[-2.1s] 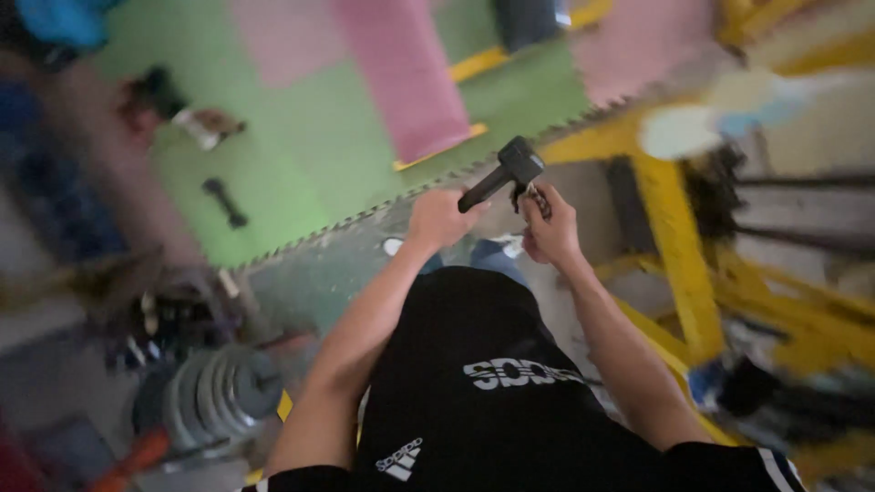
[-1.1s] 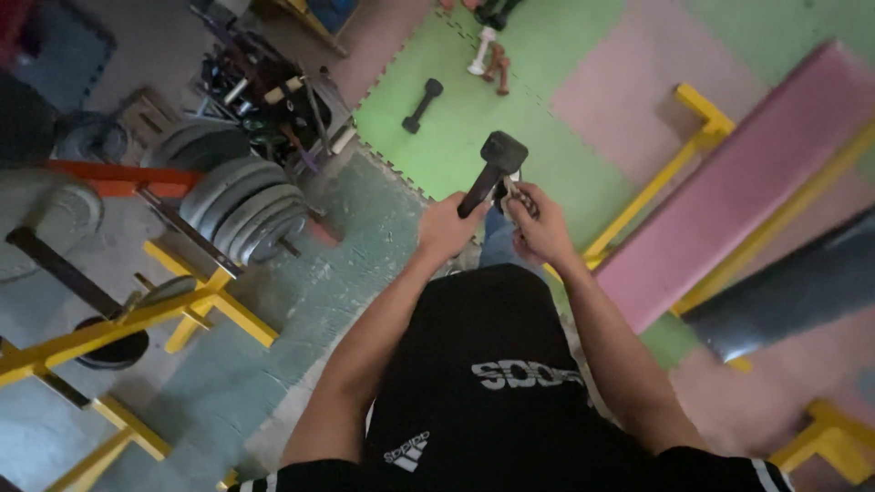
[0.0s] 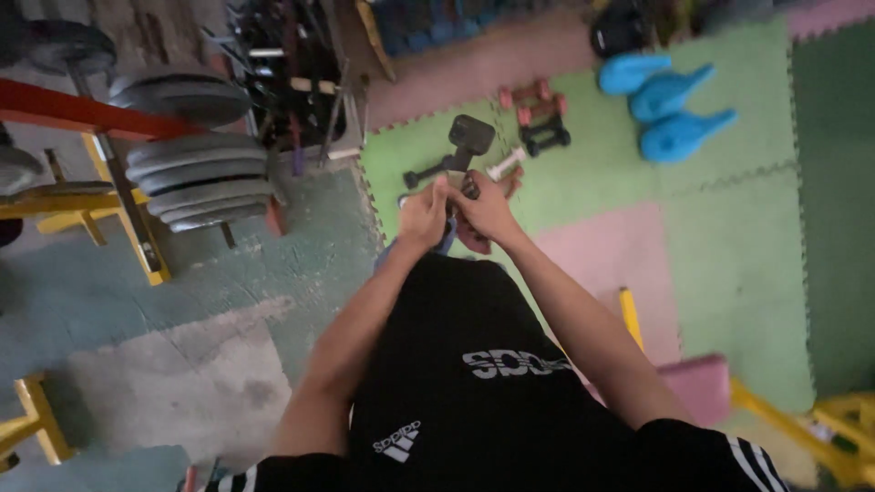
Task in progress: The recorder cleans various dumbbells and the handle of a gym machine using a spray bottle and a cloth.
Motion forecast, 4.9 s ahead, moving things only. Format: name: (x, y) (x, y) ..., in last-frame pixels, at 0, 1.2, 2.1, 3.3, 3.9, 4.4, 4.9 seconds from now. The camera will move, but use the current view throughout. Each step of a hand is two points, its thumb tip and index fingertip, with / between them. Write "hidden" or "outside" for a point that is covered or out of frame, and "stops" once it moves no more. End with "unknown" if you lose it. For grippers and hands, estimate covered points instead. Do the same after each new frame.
larger black hex dumbbell: (454, 175) outside outside outside hidden hidden hidden
brown patterned cloth: (472, 223) outside outside (444, 60) (451, 165) (449, 174) (467, 172)
left hand: (444, 185)/(452, 192) (413, 16)/(408, 22) outside (426, 92)/(431, 96) (444, 188)/(447, 188) (436, 192)/(437, 191) (447, 186)/(447, 186)
right hand: (448, 189)/(461, 185) outside outside (415, 62)/(418, 61) (438, 172)/(431, 162) (437, 177)/(432, 167) (446, 180)/(448, 175)

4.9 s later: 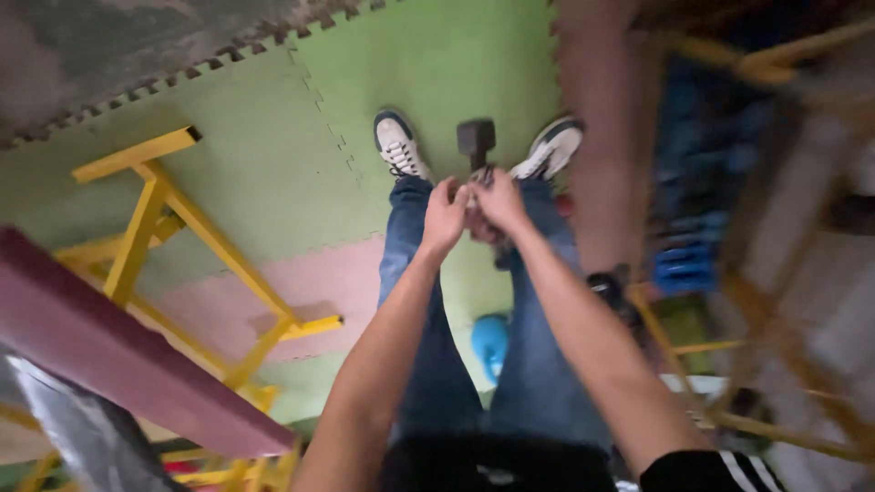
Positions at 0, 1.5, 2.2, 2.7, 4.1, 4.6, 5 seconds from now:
smaller black hex dumbbell: (479, 167) (696, 350) (694, 277) (598, 227) (463, 68) (456, 67) (454, 74)
brown patterned cloth: (483, 219) (727, 348) (751, 250) (658, 191) outside (461, 19) (464, 36)
left hand: (462, 190)/(460, 182) (711, 359)/(705, 338) (717, 283)/(699, 263) (616, 227)/(601, 211) (470, 45)/(470, 47) (467, 42)/(467, 57) (459, 70)/(443, 80)
right hand: (471, 183)/(478, 180) (725, 341)/(722, 335) (747, 242)/(741, 231) (655, 180)/(651, 167) outside (450, 12)/outside (450, 39)/(453, 31)

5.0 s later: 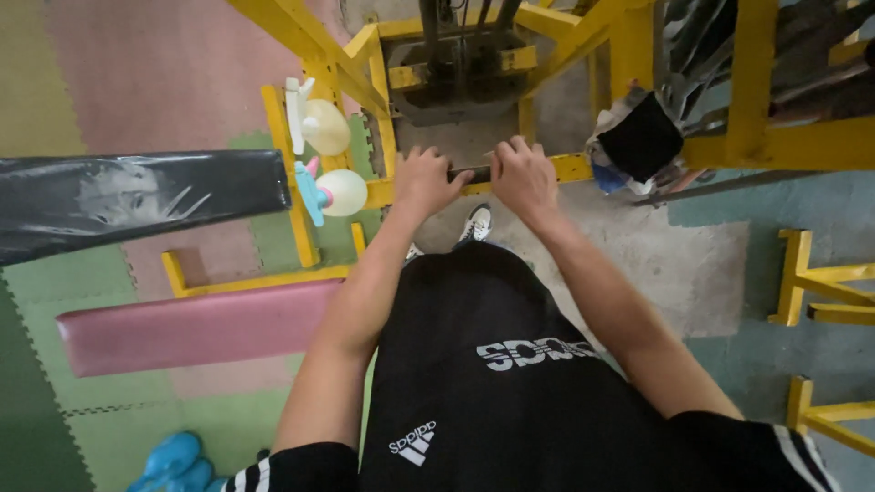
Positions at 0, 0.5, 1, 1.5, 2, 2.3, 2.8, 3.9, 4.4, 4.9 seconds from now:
brown patterned cloth: (503, 167) (495, 150) (488, 158) (510, 169) (507, 160) (502, 162) (474, 171) (395, 170) (440, 170) (469, 169)
left hand: (473, 178)/(450, 167) (472, 179)/(442, 169) (470, 180)/(443, 171) (471, 180)/(442, 173) (466, 182)/(444, 166) (429, 203)/(416, 147) (425, 205)/(413, 143) (427, 205)/(380, 159) (433, 205)/(370, 152) (435, 203)/(422, 150)
right hand: (495, 155)/(500, 155) (489, 159)/(493, 139) (481, 148)/(488, 148) (492, 145)/(508, 151) (495, 186)/(492, 161) (477, 202)/(458, 164) (446, 202)/(429, 164) (396, 161)/(409, 159) (437, 175)/(449, 164) (452, 209)/(453, 169)

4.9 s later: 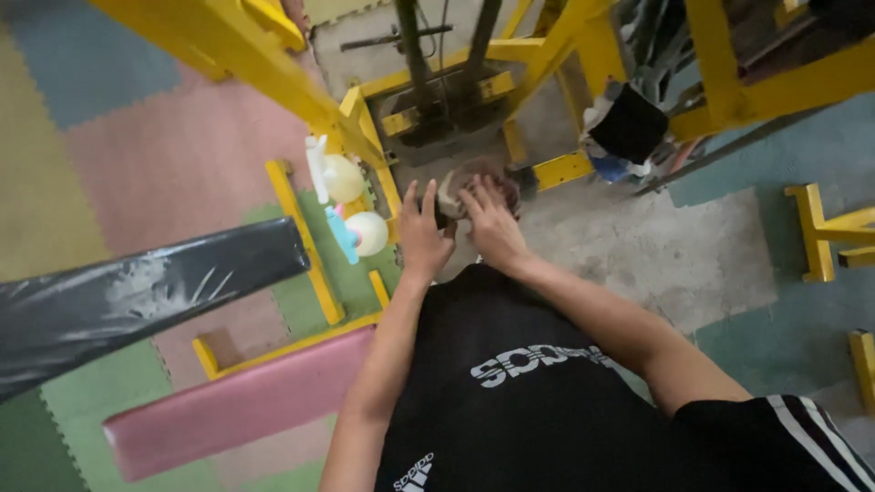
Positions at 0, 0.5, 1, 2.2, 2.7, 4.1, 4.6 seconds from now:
brown patterned cloth: (479, 187) (554, 186) (566, 189) (516, 175) (524, 177) (505, 192) (492, 195)
left hand: (454, 225)/(434, 178) (486, 204)/(486, 184) (502, 199)/(492, 194) (489, 210)/(470, 199) (490, 214)/(467, 203) (450, 233)/(423, 192) (445, 237)/(425, 204)
right hand: (471, 227)/(464, 190) (566, 183)/(559, 179) (572, 186)/(561, 182) (511, 191)/(515, 169) (509, 209)/(506, 180) (458, 213)/(453, 194) (476, 215)/(460, 191)

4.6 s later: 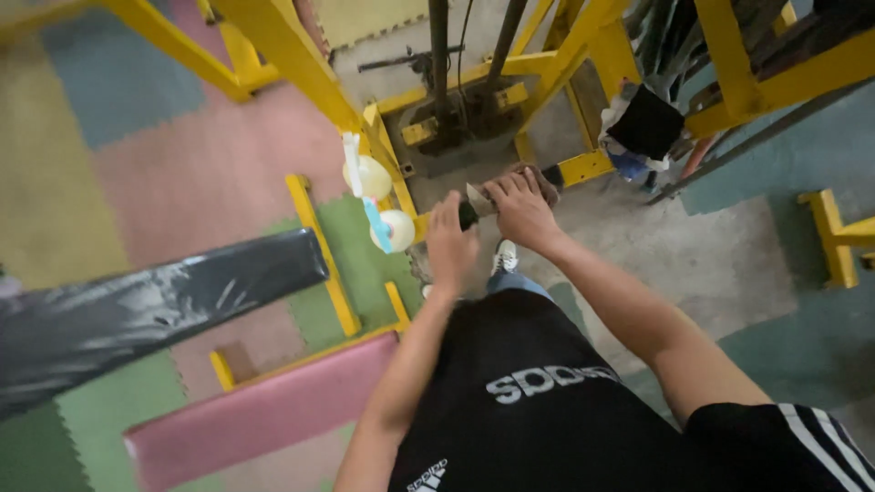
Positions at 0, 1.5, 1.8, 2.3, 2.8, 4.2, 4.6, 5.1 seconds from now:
smaller black hex dumbbell: (509, 195) (494, 207) (523, 182) stops
brown patterned cloth: (520, 187) (566, 219) (571, 220) (565, 187) (557, 164) (568, 164) (549, 165) (542, 168)
left hand: (476, 227)/(457, 194) (494, 187)/(498, 192) (547, 173)/(524, 167) (552, 183)/(534, 181) (532, 195)/(509, 193) stops
right hand: (504, 207)/(488, 184) (573, 222)/(569, 197) (578, 220)/(582, 196) (568, 188)/(586, 161) (550, 183)/(556, 157) (554, 193)/(564, 165) (540, 164)/(550, 159) (540, 169)/(550, 155)

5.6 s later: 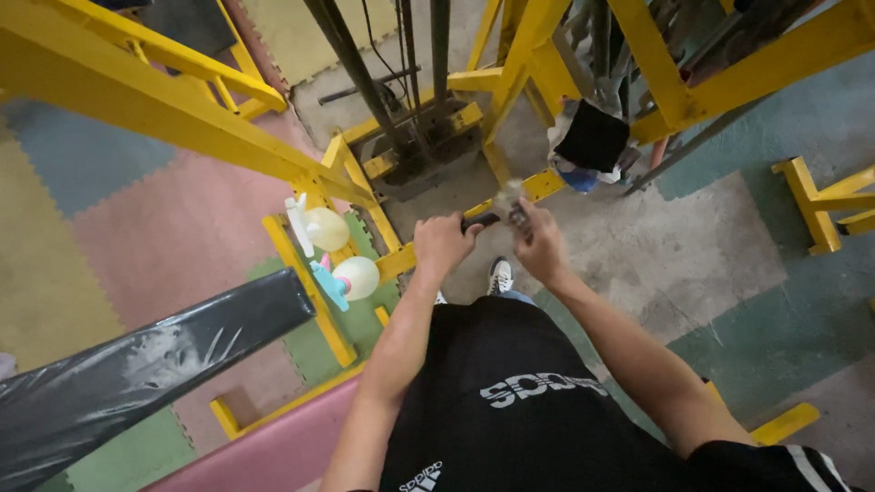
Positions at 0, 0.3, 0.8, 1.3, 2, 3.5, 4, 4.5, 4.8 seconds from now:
smaller black hex dumbbell: (468, 223) (462, 224) (465, 226) (464, 223) (460, 226) (491, 233) (590, 293) (632, 336) (632, 320)
brown patterned cloth: (513, 209) (497, 197) (522, 188) (491, 191) (479, 192) (546, 246) (606, 328) (648, 377) (630, 361)
left hand: (480, 225)/(458, 227) (481, 229)/(466, 222) (482, 228)/(467, 221) (479, 228)/(464, 223) (469, 227)/(465, 218) (508, 242)/(492, 229) (610, 304)/(592, 290) (651, 348)/(634, 327) (651, 334)/(631, 316)
right hand: (514, 227)/(520, 201) (498, 210)/(500, 185) (527, 189)/(528, 177) (483, 192)/(492, 186) (477, 199)/(486, 187) (553, 237)/(552, 235) (618, 317)/(610, 315) (664, 368)/(656, 363) (650, 350)/(645, 345)

